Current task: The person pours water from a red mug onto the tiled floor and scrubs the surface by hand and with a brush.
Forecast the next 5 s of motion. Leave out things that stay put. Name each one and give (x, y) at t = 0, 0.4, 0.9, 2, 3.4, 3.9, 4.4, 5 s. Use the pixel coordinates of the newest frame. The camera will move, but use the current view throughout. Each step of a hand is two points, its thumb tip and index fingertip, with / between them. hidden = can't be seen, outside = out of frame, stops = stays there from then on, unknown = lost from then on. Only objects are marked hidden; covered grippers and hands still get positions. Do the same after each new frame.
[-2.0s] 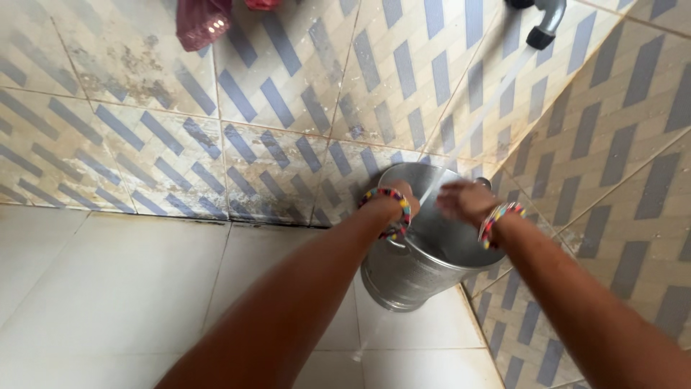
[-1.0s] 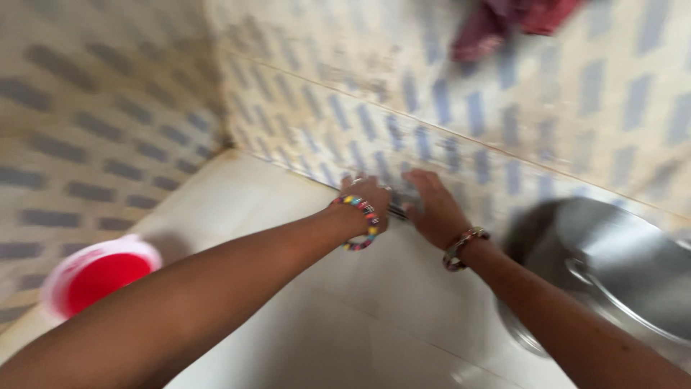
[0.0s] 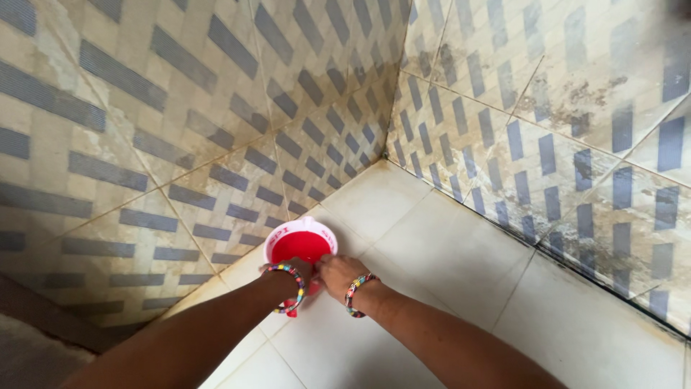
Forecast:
red plastic mug with white rim: (300, 251) (413, 186) outside outside outside outside outside hidden
left hand: (299, 300)/(303, 276) (406, 220)/(405, 211) outside outside outside outside outside unknown
right hand: (316, 278)/(322, 272) (429, 210)/(431, 203) outside outside outside outside outside unknown

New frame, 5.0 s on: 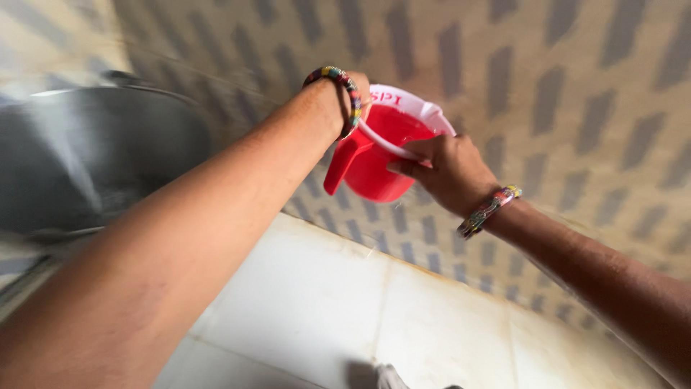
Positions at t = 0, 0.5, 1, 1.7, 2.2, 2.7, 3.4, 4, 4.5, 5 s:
red plastic mug with white rim: (391, 146) (549, 250) (570, 309) outside outside outside outside outside outside outside
left hand: (368, 108)/(375, 109) (548, 217)/(558, 220) (570, 269)/(585, 271) outside outside outside outside outside outside outside
right hand: (399, 167)/(401, 157) (561, 283)/(567, 287) (619, 350)/(637, 309) outside outside outside outside outside outside outside

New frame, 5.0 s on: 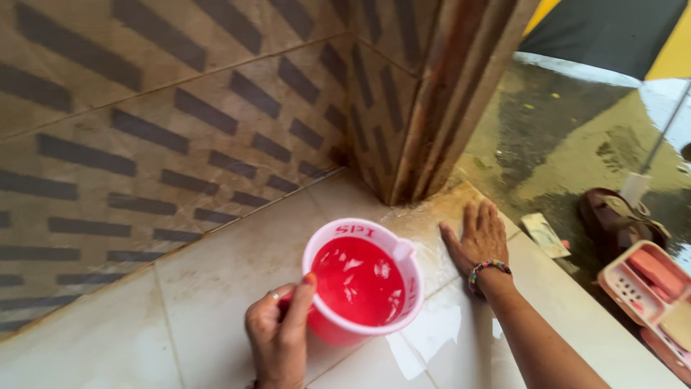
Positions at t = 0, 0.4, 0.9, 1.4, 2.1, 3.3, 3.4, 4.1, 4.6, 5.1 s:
red plastic mug with white rim: (357, 283) (254, 319) (202, 310) (185, 305) (216, 313) (200, 299) (202, 287) (280, 211) (301, 205) (293, 200)
left hand: (306, 283)/(312, 300) (187, 337)/(204, 334) (127, 358)/(147, 362) (101, 368)/(134, 373) outside/(147, 379) (137, 317)/(145, 321) (138, 294)/(147, 299) (254, 175)/(249, 202) (281, 166)/(272, 187) (253, 169)/(255, 199)
right hand: (444, 225)/(473, 200) (345, 275)/(365, 234) (386, 253)/(417, 223) (342, 224)/(364, 193) (322, 197)/(343, 169) (333, 192)/(349, 172) (336, 199)/(359, 182) (367, 200)/(369, 196) (372, 213)/(368, 203) (362, 210)/(359, 193)

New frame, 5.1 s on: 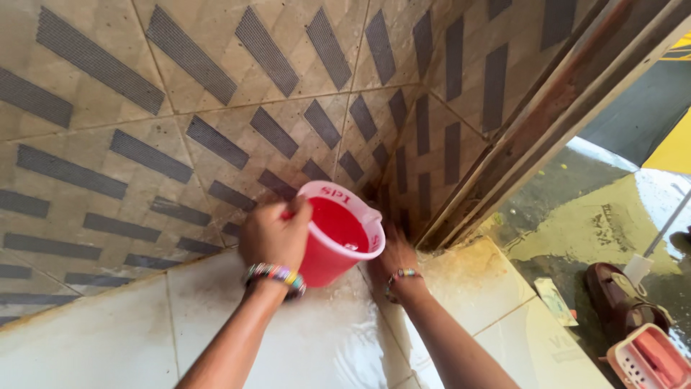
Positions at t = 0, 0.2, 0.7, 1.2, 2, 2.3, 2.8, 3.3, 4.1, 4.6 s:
red plastic mug with white rim: (335, 234) (304, 259) (222, 325) (222, 341) (394, 269) (408, 264) (406, 263) (404, 255) (413, 260) (428, 262)
left hand: (302, 198)/(295, 227) (253, 241)/(253, 267) (160, 353)/(163, 352) (153, 360)/(161, 356) (374, 223)/(356, 252) (394, 215)/(377, 239) (398, 210)/(380, 234) (395, 201)/(377, 228) (399, 209)/(383, 236) (418, 210)/(400, 233)
right hand: (377, 248)/(376, 230) (395, 273)/(386, 258) (409, 283)/(408, 254) (401, 269)/(422, 248) (407, 286)/(424, 255) (408, 280)/(421, 258) (407, 276)/(421, 261) (407, 274)/(431, 250) (404, 273)/(443, 253) (415, 277)/(436, 255)

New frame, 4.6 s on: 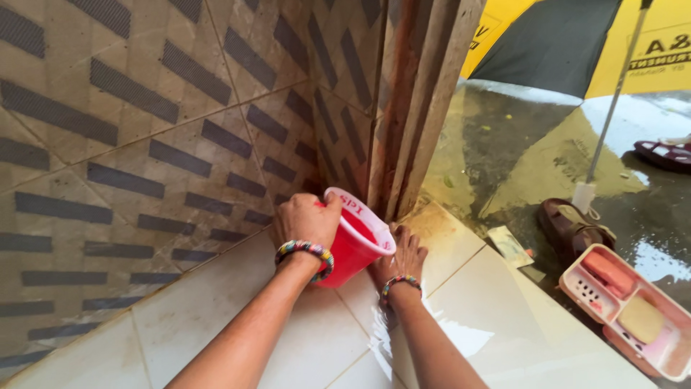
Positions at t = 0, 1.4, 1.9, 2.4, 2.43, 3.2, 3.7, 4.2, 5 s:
red plastic mug with white rim: (352, 238) (233, 295) (273, 317) (293, 286) (294, 285) (293, 276) (278, 269) stops
left hand: (330, 192)/(322, 217) (179, 300)/(186, 311) (223, 319)/(226, 329) (248, 282)/(252, 308) (249, 280)/(253, 306) (259, 300)/(265, 323) (288, 313)/(289, 314) (297, 314)/(297, 313) (292, 310)/(293, 318)
right hand: (367, 255)/(383, 230) (361, 261)/(386, 229) (361, 233)/(418, 202) (364, 244)/(398, 222) (363, 243)/(398, 222) (359, 239)/(415, 209) (366, 252)/(381, 229) (370, 254)/(366, 228) (357, 258)/(358, 236)

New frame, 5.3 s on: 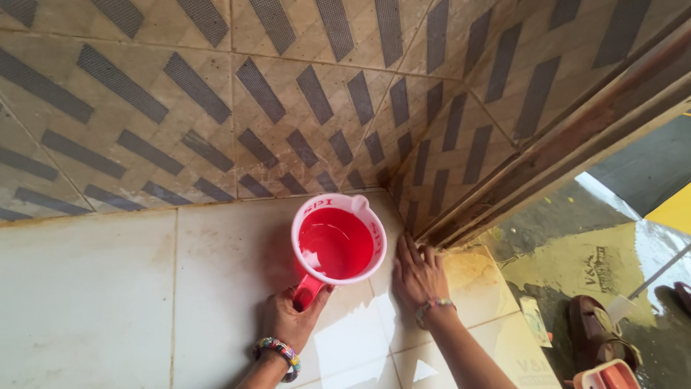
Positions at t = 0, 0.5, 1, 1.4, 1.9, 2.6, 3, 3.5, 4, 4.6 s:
red plastic mug with white rim: (336, 242) (348, 244) (347, 248) (351, 249) (348, 246) (341, 250) (346, 253) (343, 248) (344, 243) (341, 242)
left hand: (330, 289)/(315, 309) (339, 295)/(327, 301) (338, 298)/(326, 300) (338, 296)/(331, 303) (337, 294)/(328, 295) (332, 298)/(316, 293) (335, 300)/(325, 300) (336, 295)/(328, 292) (339, 294)/(321, 303) (334, 291)/(324, 299)
right hand: (399, 263)/(404, 239) (394, 264)/(401, 238) (389, 241)/(394, 220) (404, 257)/(405, 244) (384, 264)/(393, 226) (376, 245)/(376, 210) (390, 268)/(394, 238) (379, 229)/(376, 205) (384, 264)/(404, 240) (379, 261)/(392, 229)

